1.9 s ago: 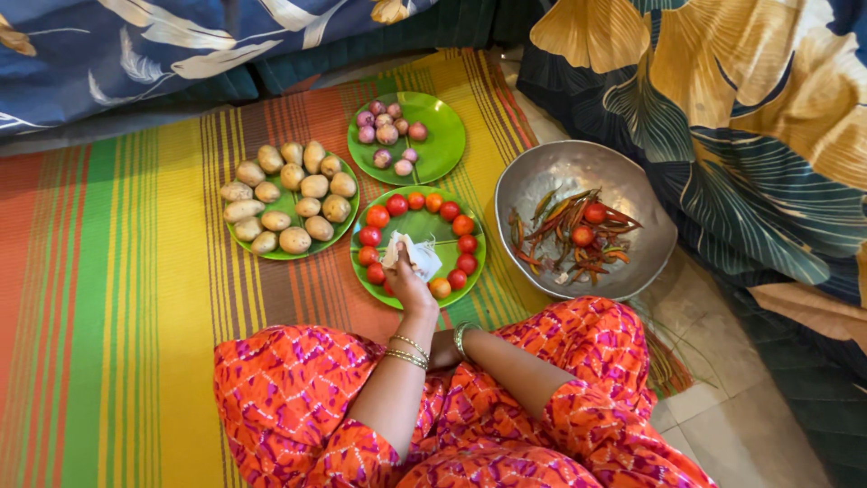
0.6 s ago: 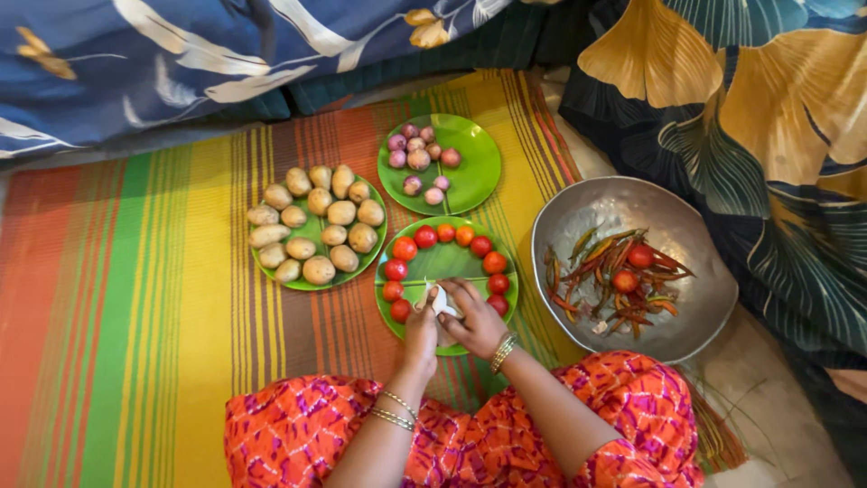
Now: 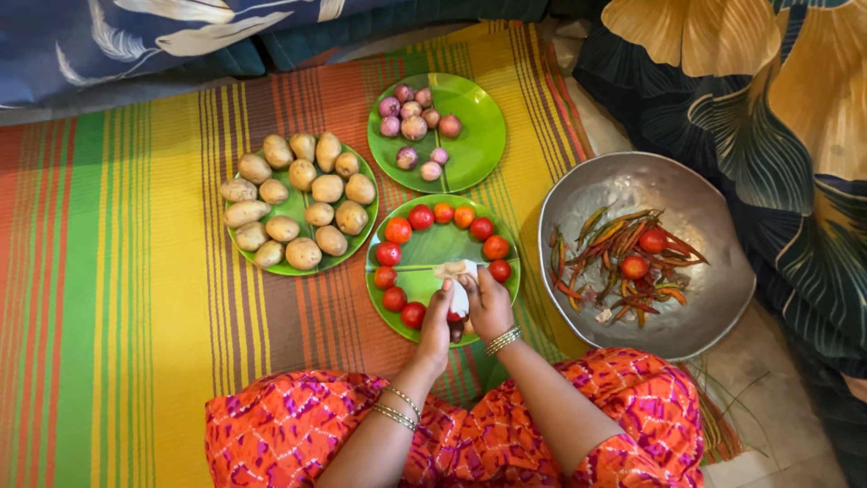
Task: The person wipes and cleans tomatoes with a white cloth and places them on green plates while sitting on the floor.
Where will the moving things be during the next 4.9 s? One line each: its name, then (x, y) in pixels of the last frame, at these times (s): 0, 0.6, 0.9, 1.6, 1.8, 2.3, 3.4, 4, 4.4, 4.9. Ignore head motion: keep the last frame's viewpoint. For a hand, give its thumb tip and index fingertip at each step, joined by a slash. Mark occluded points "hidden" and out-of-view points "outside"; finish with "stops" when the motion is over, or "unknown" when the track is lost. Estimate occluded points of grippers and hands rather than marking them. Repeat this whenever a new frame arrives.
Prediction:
red tomato: (455, 314) (438, 290) (459, 281) (473, 285) (469, 283) (468, 287) (470, 282) (459, 279) (466, 280) (437, 292)
left hand: (443, 282)/(459, 299) (414, 279)/(441, 282) (441, 281)/(450, 276) (484, 296)/(466, 266) (477, 295)/(461, 264) (477, 305)/(461, 265) (473, 301)/(458, 263) (461, 297)/(454, 263) (473, 299)/(457, 263) (446, 295)/(429, 275)
right hand: (463, 276)/(463, 272) (438, 305)/(441, 267) (451, 285)/(455, 264) (478, 280)/(472, 269) (484, 260)/(473, 272) (475, 265)/(460, 276) (489, 260)/(467, 269) (457, 277)/(458, 270) (486, 259)/(468, 273) (450, 283)/(459, 273)

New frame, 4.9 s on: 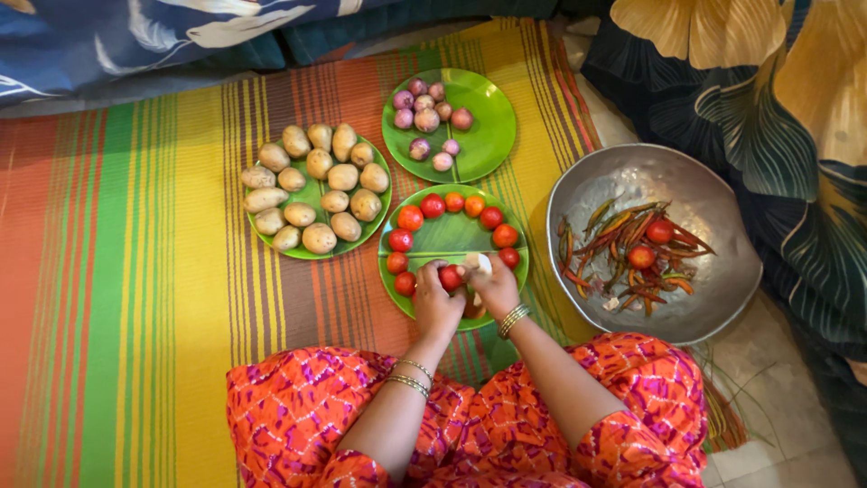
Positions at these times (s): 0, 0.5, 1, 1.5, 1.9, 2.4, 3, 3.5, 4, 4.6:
white cloth: (477, 264) (486, 266) (465, 230) (468, 224) (529, 219) (656, 233) (604, 259) (522, 253) (470, 278) (482, 282)
red tomato: (450, 277) (468, 269) (450, 232) (452, 229) stops
left hand: (459, 281)/(442, 262) (476, 290)/(456, 244) (467, 286)/(438, 243) (470, 281)/(439, 245) (502, 304)/(487, 261) (476, 296)/(475, 272) (469, 296)/(469, 277) (478, 294)/(476, 274) (450, 271)/(460, 263) (474, 278)/(459, 247)
right hand: (462, 271)/(470, 261) (474, 280)/(474, 271) (456, 237)/(462, 226) (462, 231)/(470, 221) (525, 224)/(527, 212) (652, 225)/(663, 223) (601, 256)/(623, 247) (520, 242)/(524, 235) (460, 288)/(477, 242) (481, 275)/(480, 247)

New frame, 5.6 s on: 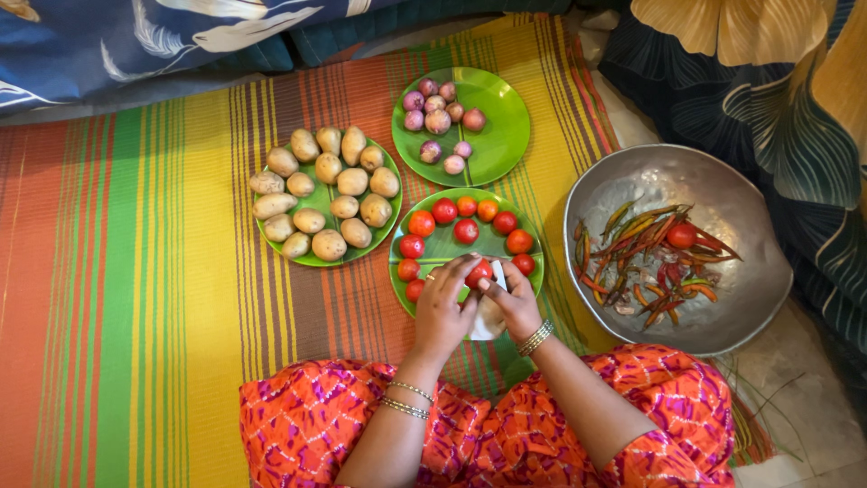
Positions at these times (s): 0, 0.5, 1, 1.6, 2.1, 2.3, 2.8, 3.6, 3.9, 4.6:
white cloth: (489, 309) (487, 310) (488, 312) (491, 300) (502, 291) (505, 290) (485, 297) (485, 294) (503, 283) (510, 276)
red tomato: (478, 272) (484, 273) (478, 270) (471, 263) (490, 259) (493, 256) (467, 262) (465, 260) (479, 268) (494, 280)
left hand: (478, 291)/(475, 259) (478, 294)/(482, 261) (485, 290)/(471, 249) (485, 286)/(447, 241) (495, 302)/(472, 249) (497, 300)/(475, 250) (470, 275)/(462, 248) (468, 276)/(451, 254) (485, 285)/(466, 267) (499, 300)/(486, 287)
right hand: (483, 283)/(483, 261) (483, 283)/(482, 263) (499, 268)/(485, 262) (485, 274)/(483, 253) (492, 268)/(493, 248) (495, 265)/(499, 243) (473, 285)/(478, 254) (479, 282)/(488, 264) (515, 251)/(518, 240) (526, 249)/(505, 243)

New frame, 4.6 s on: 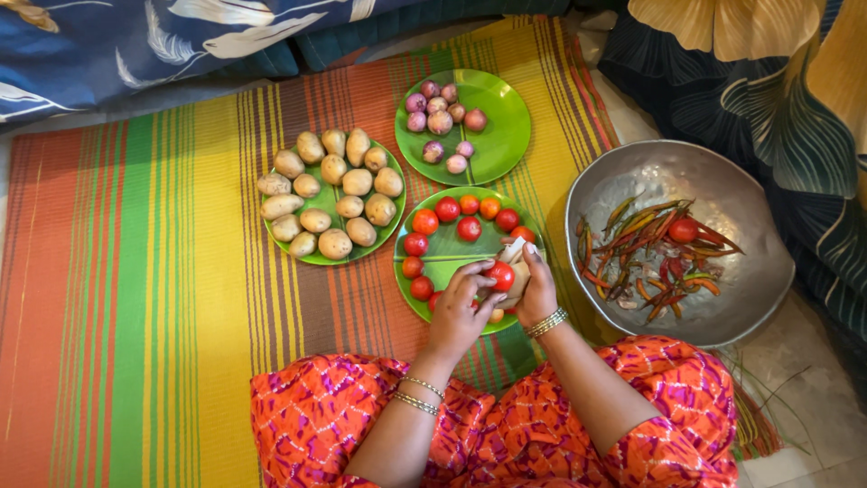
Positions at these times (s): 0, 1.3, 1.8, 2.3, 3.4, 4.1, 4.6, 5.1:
white cloth: (515, 272) (501, 268) (503, 266) (512, 261) (504, 269) (498, 285) stops
red tomato: (499, 277) hidden (487, 274) (490, 269) (481, 265) stops
left hand: (504, 297)/(490, 283) (494, 292)/(483, 272) (499, 290)/(476, 266) (496, 285)/(480, 257) (478, 273)/(477, 260) (480, 276)/(474, 253) stops
right hand: (530, 245)/(508, 240) (491, 267)/(484, 256) (499, 262)/(487, 255) (508, 256)/(496, 247) (495, 261)/(488, 252) (493, 271)/(483, 248) stops

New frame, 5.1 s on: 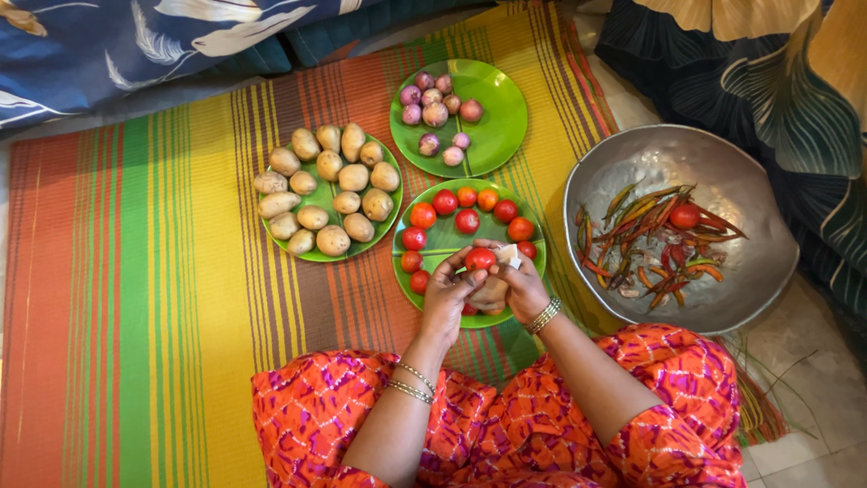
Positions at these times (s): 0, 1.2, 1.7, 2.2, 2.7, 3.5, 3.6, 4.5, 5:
white cloth: (496, 281) (496, 281) (511, 269) (503, 260) (501, 259) (499, 258) (489, 266) (497, 254) (482, 242)
red tomato: (480, 259) (479, 261) (482, 266) (488, 276) (498, 279) (483, 265) (470, 261) (486, 247) (475, 242)
left hand: (481, 273)/(472, 249) (482, 275)/(472, 250) (482, 272)/(475, 257) (496, 288)/(489, 268) (497, 290)/(495, 267) (479, 278)/(476, 256) (470, 274)/(461, 252) (465, 274)/(463, 263) (466, 269)/(459, 255)
right hand: (494, 267)/(481, 244) (496, 268)/(481, 245) (521, 242)/(505, 235) (492, 257)/(489, 262) (503, 249)/(495, 258) (488, 260)/(484, 254) (482, 270)/(480, 253) (482, 259)/(494, 233) (473, 255)/(491, 229)

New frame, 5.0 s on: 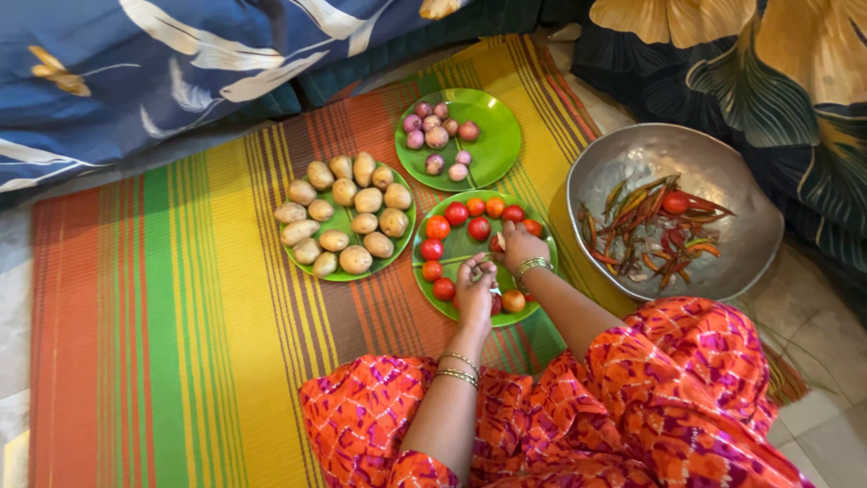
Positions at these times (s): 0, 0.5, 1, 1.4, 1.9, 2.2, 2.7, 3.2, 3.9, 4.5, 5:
white cloth: (501, 244) (567, 243) (678, 235) (667, 240) (661, 242) (645, 226) (549, 281) (559, 313) (557, 323) (548, 323) (549, 315)
red tomato: (675, 202) (675, 202) (675, 202) (679, 199) (670, 204) (671, 186) (543, 281) (543, 312) (539, 306) (528, 293) (523, 293)
left hand: (492, 268)/(484, 257) (490, 270)/(483, 259) (465, 273)/(459, 265) (459, 274)/(454, 266) (461, 274)/(457, 268) (462, 276)/(459, 270) (509, 281)/(524, 281) (534, 310)/(522, 282) (515, 303)/(516, 284) (530, 305)/(515, 278) (521, 298)/(511, 281)
right hand: (494, 257)/(509, 231) (557, 212)/(574, 202) (692, 203)/(715, 191) (665, 214)/(690, 190) (651, 219)/(687, 201) (649, 188)/(680, 178) (528, 292)/(531, 261) (538, 320)/(535, 282) (536, 318)/(524, 282) (533, 297)/(518, 277) (544, 275)/(534, 271)

